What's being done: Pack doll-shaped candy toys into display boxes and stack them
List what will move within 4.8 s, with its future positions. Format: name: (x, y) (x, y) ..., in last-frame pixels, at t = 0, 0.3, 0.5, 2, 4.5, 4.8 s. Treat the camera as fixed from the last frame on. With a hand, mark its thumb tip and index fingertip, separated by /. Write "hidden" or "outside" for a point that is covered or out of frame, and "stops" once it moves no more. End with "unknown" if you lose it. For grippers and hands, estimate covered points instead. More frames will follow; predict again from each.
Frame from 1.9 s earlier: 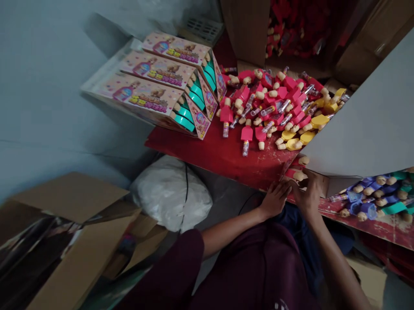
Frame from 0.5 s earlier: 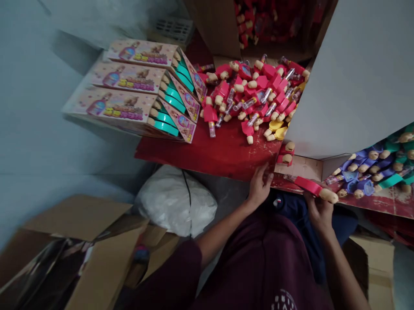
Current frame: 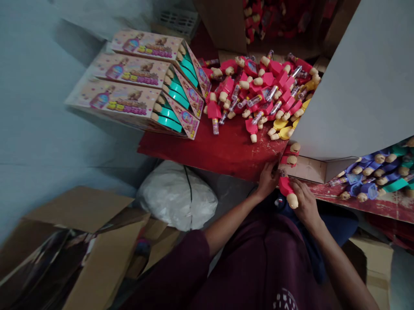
open display box with tall white flap: (353, 103) (351, 103) (351, 105) (354, 106) hidden (255, 72)
red doll candy toy: (287, 188) (280, 192) (280, 195) (288, 170) (253, 173) (253, 173)
yellow doll candy toy: hidden hidden hidden hidden (343, 149) (329, 135)
right hand: (292, 192)/(288, 181) (285, 200)/(279, 188) (287, 202)/(282, 194) (283, 171)/(292, 167) (345, 172)/(341, 168) (324, 134)/(324, 141)

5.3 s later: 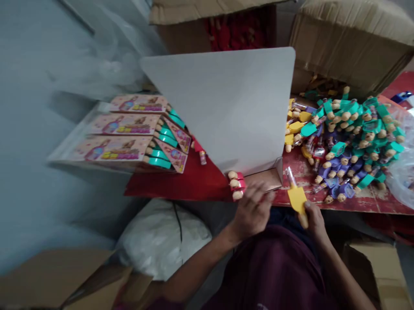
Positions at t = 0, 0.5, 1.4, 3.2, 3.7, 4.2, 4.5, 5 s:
open display box with tall white flap: (236, 121) (236, 121) (239, 110) (230, 119) stops
yellow doll candy toy: (297, 198) (285, 224) (251, 173) (250, 169) stops
yellow doll candy toy: hidden hidden hidden (263, 189) (256, 193) (252, 179) stops
left hand: (264, 205)/(272, 195) (275, 226)/(280, 205) (235, 185)/(226, 170) unknown
right hand: (305, 200)/(300, 210) (289, 233)/(286, 210) (253, 176)/(251, 173) (269, 197)/(262, 190) (261, 194)/(252, 193) (251, 185)/(247, 175) (282, 156)/(278, 151) (290, 129)/(290, 124)

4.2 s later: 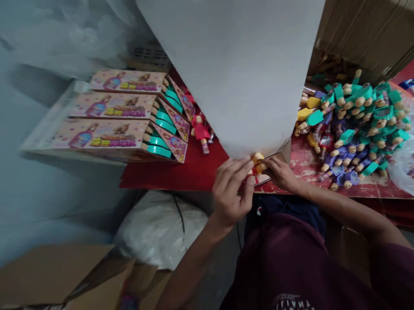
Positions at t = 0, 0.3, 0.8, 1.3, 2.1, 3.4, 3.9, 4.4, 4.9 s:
yellow doll candy toy: hidden (313, 101) (311, 103) (287, 180) (270, 189) (269, 175) (260, 175) stops
left hand: (256, 179)/(260, 164) (262, 173)/(269, 163) (254, 175)/(257, 160) (257, 174)/(261, 158) (258, 175)/(262, 160) (255, 177)/(261, 161) unknown
right hand: (262, 173)/(257, 163) (294, 143)/(289, 138) (299, 115)/(299, 110) (297, 185)/(296, 175) (285, 190)/(272, 186) (269, 179)/(264, 176) (264, 180)/(259, 176) (296, 190)/(294, 183) (354, 204)/(348, 200)

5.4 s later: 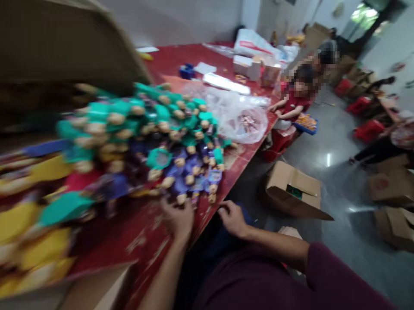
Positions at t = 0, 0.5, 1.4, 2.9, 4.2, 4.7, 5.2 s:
purple doll candy toy: (179, 185) (173, 188) (171, 228) (167, 223) stops
pair of green doll candy toys: hidden hidden hidden (220, 154) (227, 157) (257, 148) (251, 93)
left hand: (190, 198)/(166, 193) (175, 201)/(169, 196) (164, 252)/(162, 245) (216, 212)/(213, 201) (231, 193)/(230, 178) (230, 193)/(230, 181) (226, 192)/(227, 183)
right hand: (222, 209)/(218, 205) (213, 218)/(209, 215) (187, 209)/(186, 204) (212, 164)/(218, 155) (219, 148)/(220, 150) (252, 145)/(253, 147) (246, 91)/(249, 95)

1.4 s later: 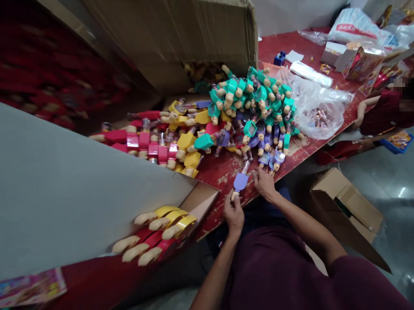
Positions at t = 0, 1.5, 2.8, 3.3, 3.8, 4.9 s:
pair of green doll candy toys: hidden (286, 140) (290, 145) (325, 146) (334, 88) (326, 69)
left hand: (235, 195)/(232, 190) (272, 187)/(271, 176) (283, 177)/(287, 163) (282, 177)/(285, 167) stops
right hand: (253, 173)/(252, 169) (278, 147)/(284, 140) (286, 135)/(285, 137) (321, 141)/(319, 144) (329, 85)/(330, 90) (340, 75)/(336, 74)

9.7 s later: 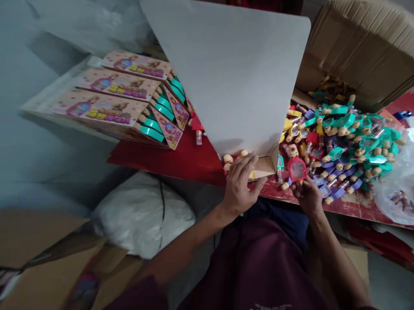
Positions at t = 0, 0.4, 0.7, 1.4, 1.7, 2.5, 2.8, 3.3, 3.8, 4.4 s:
pink-red doll candy toy: (297, 169) (261, 152) (262, 160) stops
red doll candy toy: (312, 139) (312, 139) (312, 139) (312, 139) (312, 139) (309, 148) (289, 178) (265, 168) (265, 171) (265, 174)
left hand: (265, 177)/(260, 156) (262, 157)/(260, 149) (261, 163)/(262, 160) (262, 164)/(263, 161) (263, 163)/(264, 159) (266, 159)/(266, 160) (288, 176)/(289, 158) (265, 172)/(264, 167) (263, 174)/(263, 171) (261, 178)/(263, 178)
right hand: (302, 183)/(297, 181) (290, 178)/(288, 173) (290, 189)/(288, 186) (294, 183)/(291, 180) (295, 178)/(292, 174) (313, 161)/(311, 155) (296, 191)/(289, 187) (304, 172)/(301, 169) (298, 184)/(294, 180) (300, 191)/(296, 187)

